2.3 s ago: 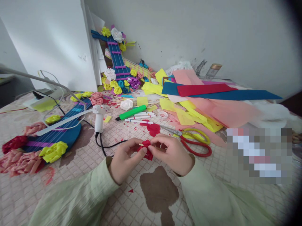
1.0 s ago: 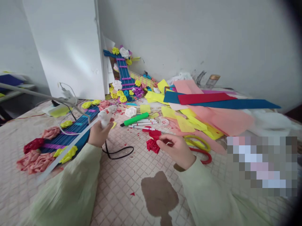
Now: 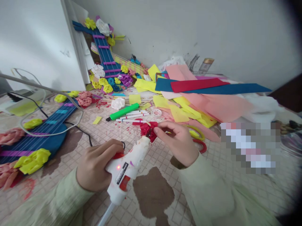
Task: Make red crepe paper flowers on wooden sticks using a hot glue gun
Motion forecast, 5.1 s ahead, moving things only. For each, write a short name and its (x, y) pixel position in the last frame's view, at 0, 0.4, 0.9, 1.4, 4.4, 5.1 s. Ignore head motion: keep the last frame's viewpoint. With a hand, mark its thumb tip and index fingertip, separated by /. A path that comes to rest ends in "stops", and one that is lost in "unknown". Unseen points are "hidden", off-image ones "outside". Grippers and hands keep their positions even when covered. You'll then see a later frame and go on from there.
white hot glue gun: (127, 166) (127, 166) (127, 166) (128, 167) (128, 165) (99, 125)
left hand: (120, 155)/(123, 157) (120, 154)/(123, 156) (120, 155)/(122, 157) (119, 156)/(123, 157) (116, 154)/(121, 158) (105, 129)/(103, 128)

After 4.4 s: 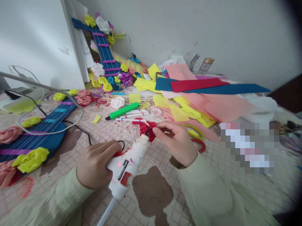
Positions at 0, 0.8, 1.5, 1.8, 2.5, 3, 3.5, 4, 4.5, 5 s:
white hot glue gun: (127, 164) (98, 124) (84, 110) (83, 113) stops
red crepe paper flower: (147, 131) (148, 132) (146, 133) (146, 134) (135, 153) (135, 154) (134, 154) (134, 153) (132, 149) (132, 149)
thin wooden stick: (159, 129) (158, 129) (157, 130) (157, 130) (145, 147) (144, 148) (145, 150) (145, 150) (143, 148) (143, 148)
left hand: (115, 153)/(120, 157) (104, 128)/(102, 126) (92, 116)/(86, 121) (89, 123)/(82, 128) (139, 157)/(136, 150) (139, 158)/(136, 151) (139, 158)/(137, 151) (138, 158)/(137, 150) (137, 153)/(133, 146) (135, 152)/(131, 145)
right hand: (154, 129)/(152, 130) (154, 129)/(154, 130) (153, 130)/(152, 132) (153, 130)/(152, 132) (141, 148)/(142, 151) (141, 148)/(144, 148) (140, 151)/(144, 151) (140, 153)/(144, 152) (144, 149)/(140, 148) (145, 148)/(141, 147)

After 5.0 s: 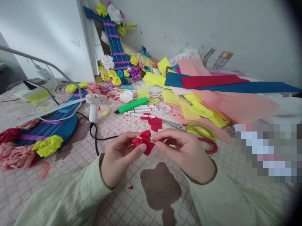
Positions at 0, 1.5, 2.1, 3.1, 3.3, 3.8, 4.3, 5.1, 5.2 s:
left hand: (147, 146)/(143, 139) (144, 148)/(143, 138) (145, 145)/(143, 138) (141, 140)/(139, 134) stops

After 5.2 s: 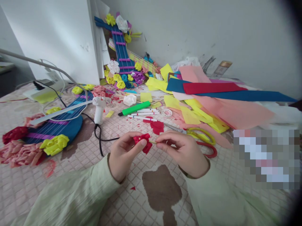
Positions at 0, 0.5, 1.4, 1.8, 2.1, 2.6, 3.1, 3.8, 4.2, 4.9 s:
red crepe paper flower: (143, 143) (141, 142) (153, 152) (155, 154) (155, 152) (149, 142) (158, 136) (157, 146) (153, 143) (151, 147)
thin wooden stick: (161, 144) (162, 146) (170, 141) (169, 140) (185, 127) (197, 117) (178, 128) (176, 135) (169, 138) (165, 140)
left hand: (145, 142)/(142, 137) (139, 136)/(139, 136) (157, 160)/(155, 146) (157, 158)/(155, 149) (158, 156)/(157, 147) (151, 147)/(146, 138) (160, 144)/(154, 134) (156, 154)/(155, 142) (154, 149)/(150, 140) (156, 148)/(151, 146)
right hand: (157, 144)/(156, 144) (157, 144)/(153, 145) (159, 145)/(162, 150) (160, 140)/(165, 148) (173, 127)/(173, 134) (187, 96)/(195, 114) (160, 124)/(160, 130) (158, 135)/(160, 142) (154, 134)/(158, 141) (150, 138)/(160, 146)

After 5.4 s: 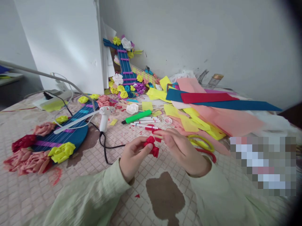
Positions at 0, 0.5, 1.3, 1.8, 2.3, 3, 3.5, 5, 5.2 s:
thin wooden stick: (163, 138) (155, 143) (155, 142) (157, 141) (156, 141) (155, 142) (155, 141) (156, 145) (156, 145)
left hand: (154, 145)/(153, 143) (154, 146)/(154, 143) (152, 144)/(154, 142) (144, 138)/(154, 139) (148, 141)/(153, 140) (152, 143)/(153, 140) (153, 142)/(151, 141) (151, 146)/(153, 144) (151, 146)/(153, 144)
right hand: (164, 137)/(155, 136) (157, 143)/(153, 140) (158, 143)/(154, 143) (159, 142)/(156, 143) (159, 141)/(155, 142) (158, 144)/(152, 142) (159, 143)/(150, 141) (156, 144)/(153, 148) (156, 143)/(154, 150)

